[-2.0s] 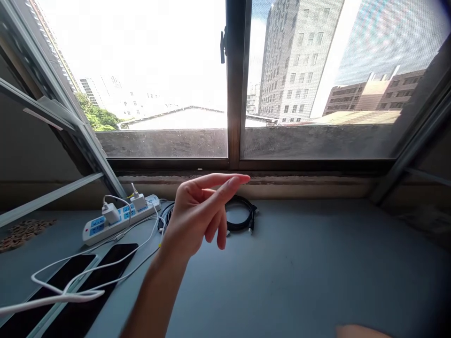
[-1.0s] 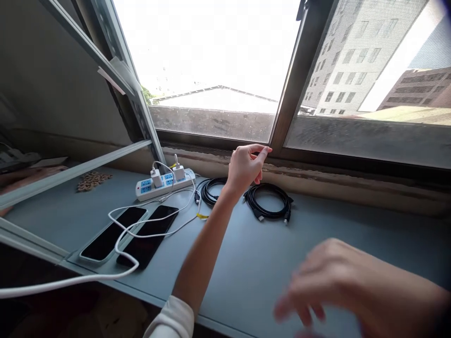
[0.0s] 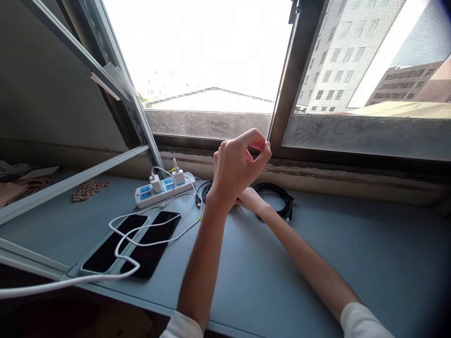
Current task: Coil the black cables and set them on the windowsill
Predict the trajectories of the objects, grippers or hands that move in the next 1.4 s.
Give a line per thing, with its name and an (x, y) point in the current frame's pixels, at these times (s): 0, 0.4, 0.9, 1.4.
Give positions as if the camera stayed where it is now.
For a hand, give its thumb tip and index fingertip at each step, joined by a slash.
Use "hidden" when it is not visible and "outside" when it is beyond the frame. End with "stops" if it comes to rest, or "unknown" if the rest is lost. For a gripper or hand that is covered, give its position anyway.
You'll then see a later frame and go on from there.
black cable with plugs: (225, 184) (228, 180) (296, 135) (336, 179)
left hand: (269, 144)/(265, 152) (260, 127)/(256, 149) (313, 136)/(320, 136) (355, 163)/(367, 161)

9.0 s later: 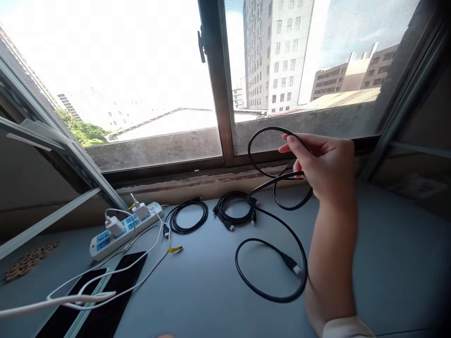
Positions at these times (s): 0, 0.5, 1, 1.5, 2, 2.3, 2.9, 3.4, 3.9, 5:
black cable with plugs: (276, 207) (277, 210) (279, 200) (285, 178) (273, 175) (268, 171) (244, 185) (224, 203) (224, 169) (239, 167)
right hand: (288, 137)/(282, 139) (290, 138)/(285, 137) (309, 130)/(299, 131) (345, 122)/(333, 115) (327, 123)/(317, 115) (339, 126)/(328, 127) (260, 146)/(260, 157) (217, 194)/(220, 177) (220, 162)/(227, 164) (237, 163)/(265, 175)

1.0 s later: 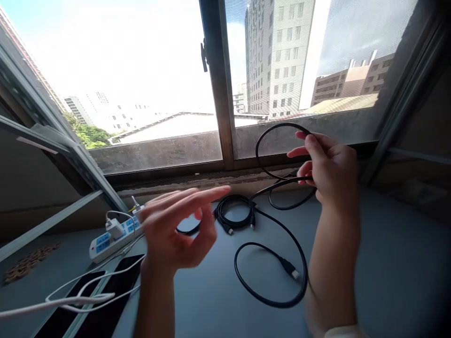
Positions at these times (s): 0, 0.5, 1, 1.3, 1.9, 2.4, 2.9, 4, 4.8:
black cable with plugs: (277, 205) (283, 183) (270, 179) (265, 176) (242, 189) (222, 207) (223, 174) (238, 172) (215, 186)
left hand: (233, 218)/(240, 208) (274, 330)/(274, 261) (220, 223)/(220, 224) (214, 203)/(204, 207) (244, 207)/(226, 208) (218, 174)/(211, 181) (203, 169)/(203, 192) (230, 180)/(243, 187) (202, 171)/(205, 174)
right hand: (305, 137)/(296, 137) (339, 130)/(327, 123) (322, 131)/(312, 123) (332, 134)/(323, 135) (257, 152)/(258, 163) (216, 198)/(219, 182) (219, 167)/(226, 169) (236, 168)/(262, 180) (215, 168)/(210, 152)

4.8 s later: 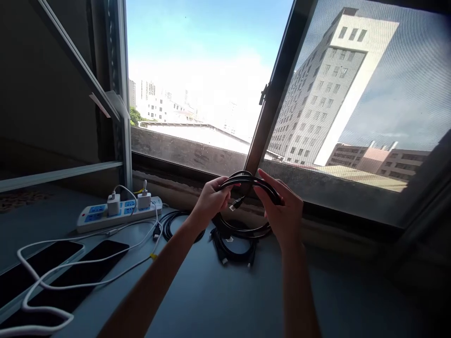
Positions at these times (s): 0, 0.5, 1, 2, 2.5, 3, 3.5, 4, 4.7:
black cable with plugs: (247, 204) (245, 207) (246, 202) (232, 205) (235, 201) (238, 207) (242, 222) (241, 235) (239, 235)
left hand: (238, 184)/(238, 188) (232, 193)/(242, 197) (224, 188)/(236, 194) (220, 184)/(224, 185) (232, 189)/(227, 187) (240, 198)/(230, 196) (241, 210)/(234, 209) (231, 228)/(230, 215) (226, 225)/(227, 215)
right hand: (257, 187)/(259, 171) (256, 188)/(263, 175) (262, 188)/(256, 193) (252, 184)/(253, 218) (255, 203)/(261, 176) (258, 208)/(256, 189) (260, 225)/(254, 212) (256, 239)/(254, 234) (252, 234)/(255, 231)

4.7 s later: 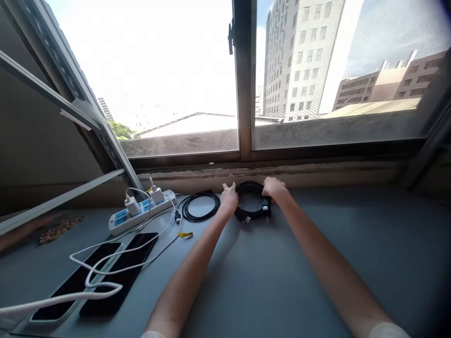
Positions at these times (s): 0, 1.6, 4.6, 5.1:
left hand: (236, 193)/(235, 185) (238, 184)/(235, 193) (268, 218)/(270, 199) (271, 215)/(272, 201)

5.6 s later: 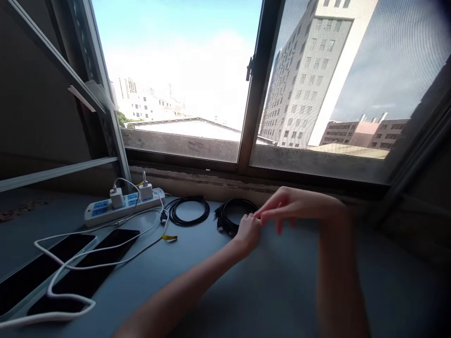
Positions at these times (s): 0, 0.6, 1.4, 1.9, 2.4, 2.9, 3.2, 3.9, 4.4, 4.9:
thinner black cable with plugs: (189, 211) (189, 211) (189, 211) (189, 211) (189, 211) (190, 211) (188, 211) (194, 170) (186, 170) hidden
right hand: (269, 214)/(269, 213) (253, 208)/(256, 208) (252, 204)/(255, 206) (254, 203)/(256, 204) (253, 207)/(253, 205) (273, 168)/(274, 168) (289, 154)/(287, 157) (250, 168)/(250, 177) (241, 175)/(243, 186) (226, 189)/(228, 186)

